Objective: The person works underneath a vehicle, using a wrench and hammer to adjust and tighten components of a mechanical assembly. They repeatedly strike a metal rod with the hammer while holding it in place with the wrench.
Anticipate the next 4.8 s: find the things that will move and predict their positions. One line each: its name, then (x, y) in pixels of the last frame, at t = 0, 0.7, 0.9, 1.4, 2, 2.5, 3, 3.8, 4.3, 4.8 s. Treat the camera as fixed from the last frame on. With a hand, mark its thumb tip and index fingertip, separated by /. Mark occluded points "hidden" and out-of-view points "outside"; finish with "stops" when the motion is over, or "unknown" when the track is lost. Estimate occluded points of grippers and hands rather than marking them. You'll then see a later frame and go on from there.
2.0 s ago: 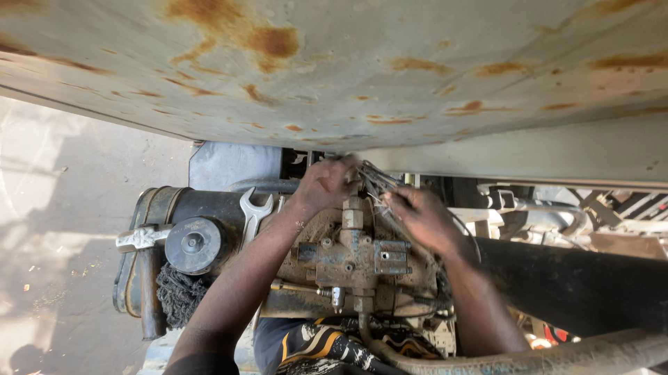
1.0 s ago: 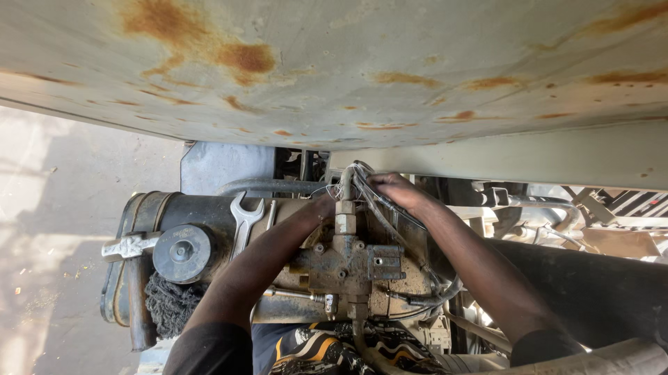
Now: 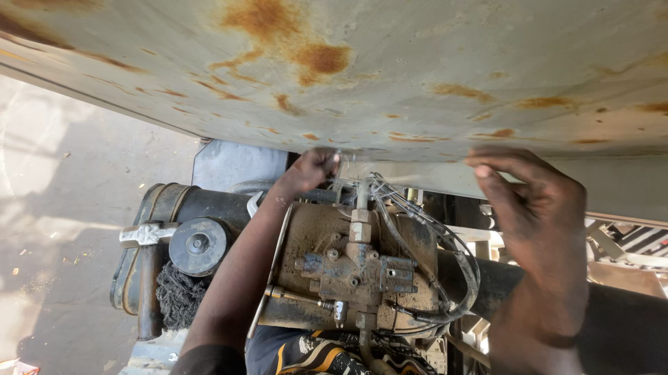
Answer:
thin metal binding wire: (381, 167) (370, 195) (383, 182) (373, 183) (352, 199) (325, 187) (370, 181) (553, 230) hidden hidden
bundle of thin black hoses: (444, 231) (444, 231) (444, 231) (444, 231) (444, 231) (444, 231) (444, 231) (444, 231) (466, 254) (466, 265)
left hand: (342, 163)/(341, 174) (363, 206)/(361, 213) (352, 200)/(353, 202) (359, 179)/(368, 176) (377, 201)/(379, 198) (379, 196)/(386, 199) (354, 192)/(364, 184) (369, 217)/(370, 208) (369, 238)/(371, 218) (361, 230)/(366, 216)
right hand: (483, 168)/(476, 163) (386, 194)/(380, 196) (408, 183)/(403, 194) (392, 188)/(379, 190) (385, 200)/(383, 200) (383, 201)/(378, 198) (420, 170)/(418, 177) (538, 228)/(547, 224) (432, 270)/(447, 248) (451, 268)/(455, 268)

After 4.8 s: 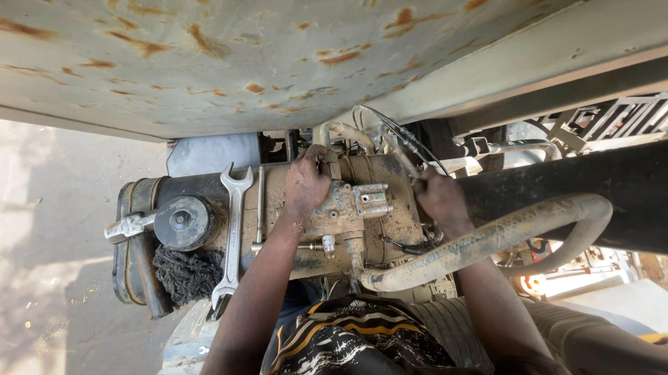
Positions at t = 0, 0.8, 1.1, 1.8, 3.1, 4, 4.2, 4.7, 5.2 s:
large open-ended steel wrench: (233, 237) (233, 237) (233, 237) (233, 237) (253, 216) (481, 207) (483, 215) (476, 215) (466, 205)
bundle of thin black hoses: (415, 158) (411, 187) (405, 166) stops
small steel spanner: hidden hidden (421, 213) (403, 236) (396, 264) (396, 264) (396, 264) hidden hidden
left hand: (322, 163)/(324, 149) (313, 167)/(322, 155) (312, 170)/(322, 153) (224, 213)/(218, 213) (286, 266)/(297, 271) (418, 247)/(422, 227) (417, 249)/(424, 231) (425, 246)/(412, 233) (451, 227)/(443, 215)
right hand: (420, 181)/(425, 181) (424, 200)/(421, 198) (456, 172)/(452, 179) (402, 224)/(404, 228) (404, 219)/(403, 215) (482, 219)/(457, 217) (484, 203)/(464, 220) (452, 208)/(452, 213) (445, 323)/(443, 309)

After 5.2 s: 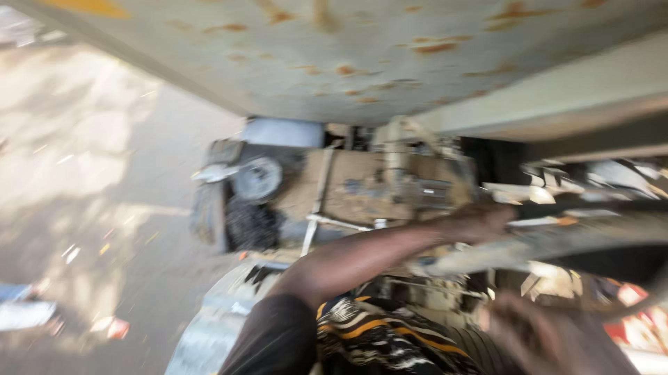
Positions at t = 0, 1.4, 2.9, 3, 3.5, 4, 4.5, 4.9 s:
large open-ended steel wrench: (534, 222) hidden (510, 185) (518, 183) (514, 187) (520, 190) (496, 188) (498, 188)
short sledge hammer with wooden handle: (216, 198) hidden (530, 254) (524, 253) (528, 260) (509, 274) (502, 256) (494, 258)
left hand: (514, 238)/(507, 226) (475, 232)/(467, 226) (503, 200)/(494, 199) (511, 201)/(500, 202) (495, 205)/(495, 194) (510, 189)/(511, 175) (481, 184)/(474, 189) (482, 191)/(474, 183)
right hand: (493, 322)/(491, 312) (222, 173)/(230, 148) (547, 243)/(547, 231) (545, 241)/(539, 227) (529, 244)/(534, 251) (507, 270)/(509, 262) (501, 258)/(500, 254) (505, 239)/(512, 238)

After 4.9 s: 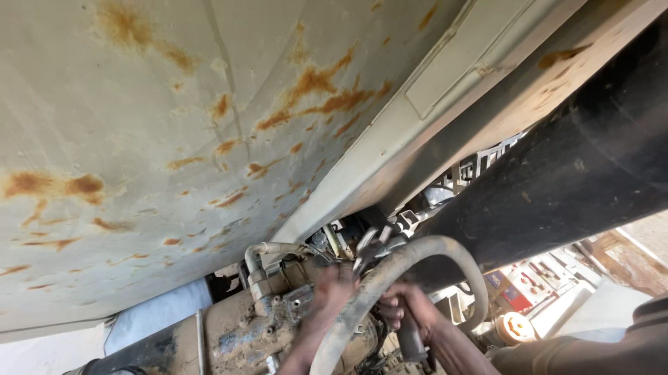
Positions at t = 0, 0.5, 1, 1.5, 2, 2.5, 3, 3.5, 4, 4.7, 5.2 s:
large open-ended steel wrench: (360, 260) (357, 241) (323, 224) (229, 372) outside outside outside outside outside outside outside
short sledge hammer with wooden handle: (403, 310) (410, 308) (432, 330) (415, 329) (419, 337) (420, 338) (415, 369) outside outside outside outside
left hand: (351, 270)/(342, 267) (355, 249)/(344, 261) (333, 182)/(340, 206) (214, 348)/(231, 365) outside outside outside outside outside outside outside
right hand: (394, 294)/(397, 290) (402, 308)/(407, 310) (424, 337)/(425, 334) (411, 340)/(414, 343) (415, 351)/(416, 352) (417, 355)/(424, 365) outside outside outside outside outside

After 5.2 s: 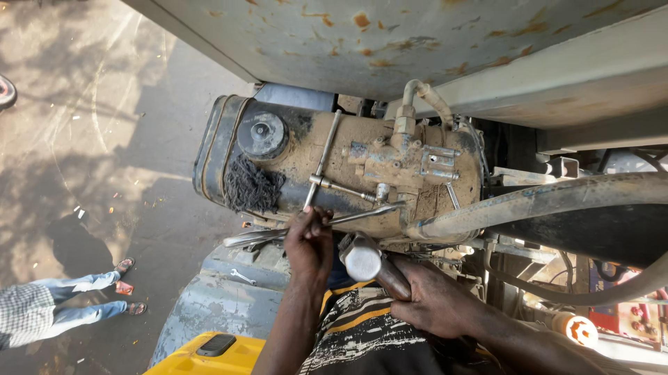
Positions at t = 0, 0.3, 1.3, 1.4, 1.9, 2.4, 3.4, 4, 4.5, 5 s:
large open-ended steel wrench: (318, 224) (322, 220) (326, 211) (333, 213) (333, 215) (337, 218) (309, 215) (306, 248) (319, 220) (324, 229)
short sledge hammer with wooden handle: (381, 271) (378, 268) (285, 215) (276, 234) (275, 240) (283, 230) (382, 207) (313, 211) (453, 160) (430, 187)
left hand: (305, 209)/(304, 229) (311, 208)/(309, 229) (304, 209)/(314, 196) (304, 212)/(312, 200) (302, 213)/(305, 222) (310, 202)/(313, 211) (305, 206)/(305, 220) (288, 232)/(289, 246) (310, 207)/(311, 224) (321, 223)/(325, 230)
right hand: (396, 310)/(383, 280) (394, 311)/(381, 275) (293, 256)/(297, 217) (284, 265)/(287, 227) (289, 268)/(287, 229) (298, 262)/(292, 215) (307, 245)/(304, 231) (310, 251)/(299, 203) (419, 206)/(421, 162) (413, 227)/(409, 180)

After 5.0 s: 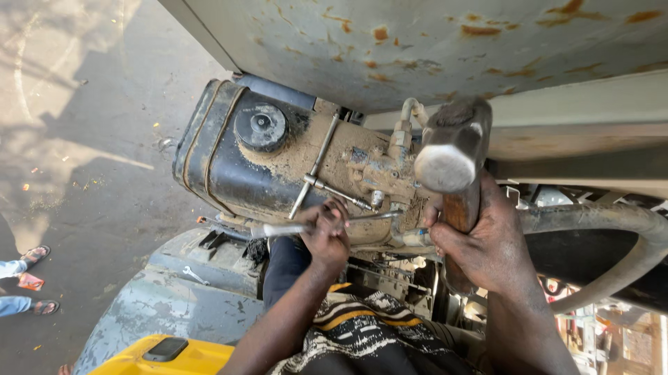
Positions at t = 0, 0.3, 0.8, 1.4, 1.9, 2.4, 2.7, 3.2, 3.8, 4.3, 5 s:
large open-ended steel wrench: (334, 222) (331, 222) (321, 220) (336, 223) (320, 221) (327, 206) (322, 205) (328, 211) (331, 216) (338, 211) (325, 234)
short sledge hammer with wooden handle: (457, 185) (442, 197) (414, 208) (302, 237) (264, 242) (264, 238) (260, 281) (292, 263) (295, 242) (291, 227) (265, 274)
left hand: (334, 215)/(333, 223) (332, 214)/(336, 228) (308, 212)/(312, 222) (301, 219)/(307, 220) (301, 217)/(307, 222) (298, 195)/(303, 205) (307, 194)/(306, 211) (309, 196)/(310, 207) (325, 208)/(316, 217) (323, 203)/(319, 210) (315, 205)/(314, 214)
right hand: (437, 221)/(440, 177) (425, 232)/(424, 188) (400, 242)/(400, 212) (322, 268)/(316, 227) (296, 278)/(289, 238) (280, 260)/(281, 226) (294, 318)/(280, 261) (324, 290)/(310, 252) (317, 272)/(311, 233) (302, 256)/(301, 211) (301, 306)/(292, 263)

